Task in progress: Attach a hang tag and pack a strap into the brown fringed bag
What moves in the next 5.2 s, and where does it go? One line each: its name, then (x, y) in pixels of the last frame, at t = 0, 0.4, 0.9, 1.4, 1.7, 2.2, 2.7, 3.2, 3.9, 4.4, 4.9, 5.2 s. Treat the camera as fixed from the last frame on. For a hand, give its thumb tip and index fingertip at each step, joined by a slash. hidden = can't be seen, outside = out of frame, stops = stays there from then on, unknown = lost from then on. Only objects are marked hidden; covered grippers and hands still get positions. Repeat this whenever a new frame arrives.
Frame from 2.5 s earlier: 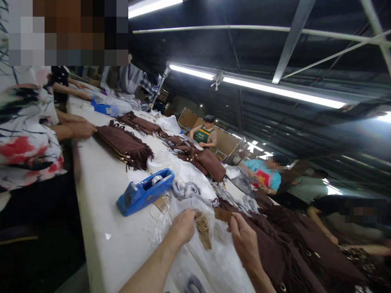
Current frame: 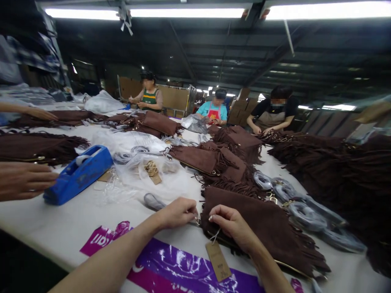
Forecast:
brown cardboard hang tag: (218, 260) (217, 260) (217, 261) (217, 265) (216, 265) (215, 266) (214, 265) (208, 242) (202, 241) (202, 240) (194, 242) (193, 212)
brown fringed bag: (260, 228) (260, 229) (259, 229) (257, 226) (257, 228) (254, 228) (249, 226) stops
left hand: (192, 217)/(193, 221) (192, 222)/(197, 227) (192, 222)/(192, 225) (190, 224)/(191, 224) (190, 224)/(191, 223) (192, 224)/(193, 224) (186, 225)/(195, 227) (184, 201)/(187, 204) (192, 216)/(192, 216) (191, 211)/(191, 213) unknown
right hand: (209, 217)/(211, 219) (208, 219)/(208, 222) (210, 222)/(210, 227) (207, 221)/(206, 226) (205, 222)/(202, 226) (201, 226)/(197, 224) (202, 229)/(202, 235) (194, 210)/(192, 208) (194, 204)/(197, 214) (194, 203)/(198, 211) (202, 242)/(188, 230) (196, 211)/(199, 224)

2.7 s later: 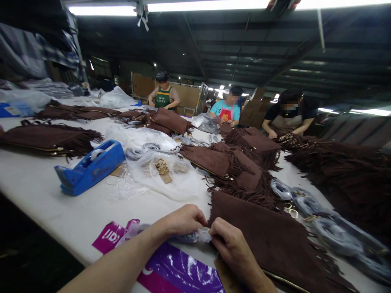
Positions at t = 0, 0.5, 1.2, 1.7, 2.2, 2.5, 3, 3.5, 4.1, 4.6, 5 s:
brown cardboard hang tag: (225, 275) (219, 249) (213, 247) (212, 246) (205, 248) (204, 215) (202, 216) hidden hidden (180, 192) (180, 192)
left hand: (198, 230)/(207, 233) (197, 204)/(200, 208) (204, 221)/(204, 221) (203, 216)/(203, 218) unknown
right hand: (215, 237)/(216, 244) (208, 216)/(205, 213) (207, 209)/(210, 220) (208, 207)/(211, 216) (217, 253)/(202, 237) (210, 217)/(212, 231) (209, 216)/(208, 226) (218, 211)/(217, 222) (152, 219)/(153, 224) (105, 199)/(99, 205) (98, 206)/(94, 211)

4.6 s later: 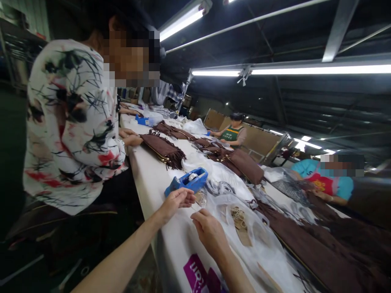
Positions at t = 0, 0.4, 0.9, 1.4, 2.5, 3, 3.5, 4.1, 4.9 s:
coiled wrapped strap with gold clasps: hidden hidden hidden hidden hidden hidden outside (269, 290) (269, 290)
left hand: (188, 191)/(192, 194) (197, 194)/(207, 214) (210, 214)/(212, 233) (279, 249)/(273, 247) unknown
right hand: (197, 220)/(190, 221) (186, 219)/(180, 221) (285, 256)/(282, 256) unknown

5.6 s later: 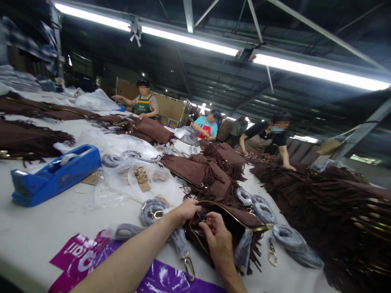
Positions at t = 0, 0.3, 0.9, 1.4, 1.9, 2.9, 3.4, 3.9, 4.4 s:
brown fringed bag: (223, 230) (224, 229) (230, 237) (231, 237) (232, 240) (235, 238) (237, 239) stops
left hand: (204, 210)/(203, 212) (201, 211)/(201, 212) (195, 209)/(209, 213) (201, 220)/(207, 221) (205, 213)/(206, 212) (199, 209)/(200, 216) (197, 213)/(206, 213) (205, 209)/(210, 216) (210, 216)/(210, 221)
right hand: (201, 220)/(205, 218) (201, 219)/(202, 214) (204, 222)/(203, 226) (205, 223)/(205, 227) (207, 223)/(205, 226) (207, 223)/(206, 231) (206, 223)/(206, 232) (208, 224)/(204, 220) (215, 232)/(212, 231)

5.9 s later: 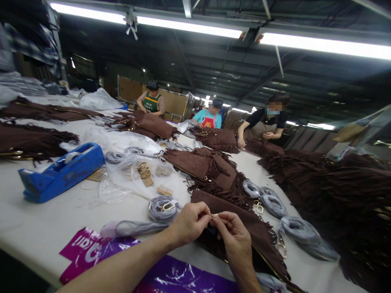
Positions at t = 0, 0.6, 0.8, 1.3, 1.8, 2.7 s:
brown fringed bag: (240, 231) (238, 230) (235, 234) (235, 234) (235, 234) (227, 227)
coiled wrapped strap with gold clasps: (163, 209) (163, 208) (157, 205) (172, 207) outside hidden
left hand: (208, 219)/(210, 224) (208, 222)/(210, 227) (194, 213)/(197, 208) (166, 220)/(173, 210) (208, 261)/(213, 274) (203, 237)/(211, 243)
right hand: (215, 220)/(218, 218) (213, 225)/(210, 226) (215, 226)/(212, 217) (211, 269)/(202, 250) outside/(203, 286) (237, 220)/(233, 216)

